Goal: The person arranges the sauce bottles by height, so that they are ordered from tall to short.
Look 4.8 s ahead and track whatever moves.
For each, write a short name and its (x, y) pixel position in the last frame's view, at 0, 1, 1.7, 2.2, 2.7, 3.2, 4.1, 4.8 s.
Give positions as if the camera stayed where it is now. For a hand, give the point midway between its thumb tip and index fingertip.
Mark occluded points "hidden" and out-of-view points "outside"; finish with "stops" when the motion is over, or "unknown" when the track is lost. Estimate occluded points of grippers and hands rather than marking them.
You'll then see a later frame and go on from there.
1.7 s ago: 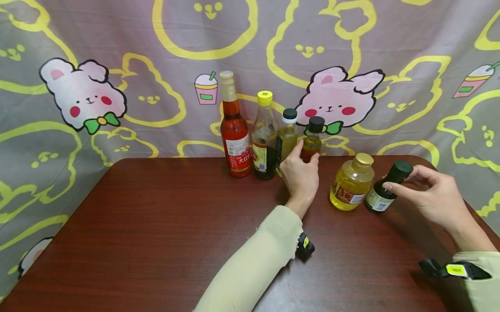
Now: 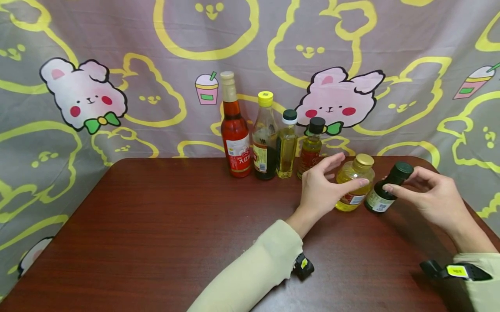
round yellow oil bottle with gold cap: (352, 184) (353, 184) (353, 184) (353, 184) (352, 176) (343, 161) stops
small dark sauce bottle with green cap: (388, 190) (388, 190) (388, 190) (388, 190) (388, 190) (388, 190) (386, 190) (385, 169)
left hand: (355, 166) (355, 178) (354, 179) (356, 179) (356, 170) (346, 157) (341, 153) (341, 153)
right hand: (392, 185) (391, 187) (390, 188) (391, 187) (391, 187) (391, 187) (386, 189) (385, 169)

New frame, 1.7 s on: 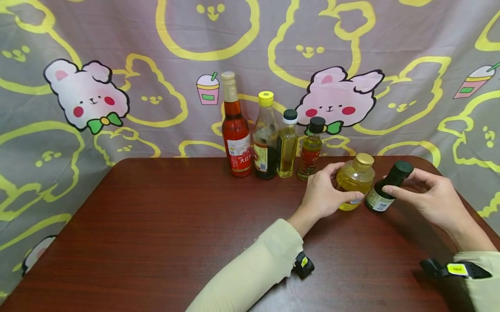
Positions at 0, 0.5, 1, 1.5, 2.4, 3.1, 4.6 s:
round yellow oil bottle with gold cap: (353, 183) (353, 183) (352, 176) (343, 160) (342, 158) stops
small dark sauce bottle with green cap: (387, 188) (387, 188) (387, 188) (387, 188) (387, 189) (385, 168) (377, 163)
left hand: (354, 178) (356, 178) (356, 169) (346, 156) (341, 152) (341, 153) (337, 169)
right hand: (390, 187) (391, 186) (391, 186) (391, 186) (387, 188) (385, 168) (390, 146)

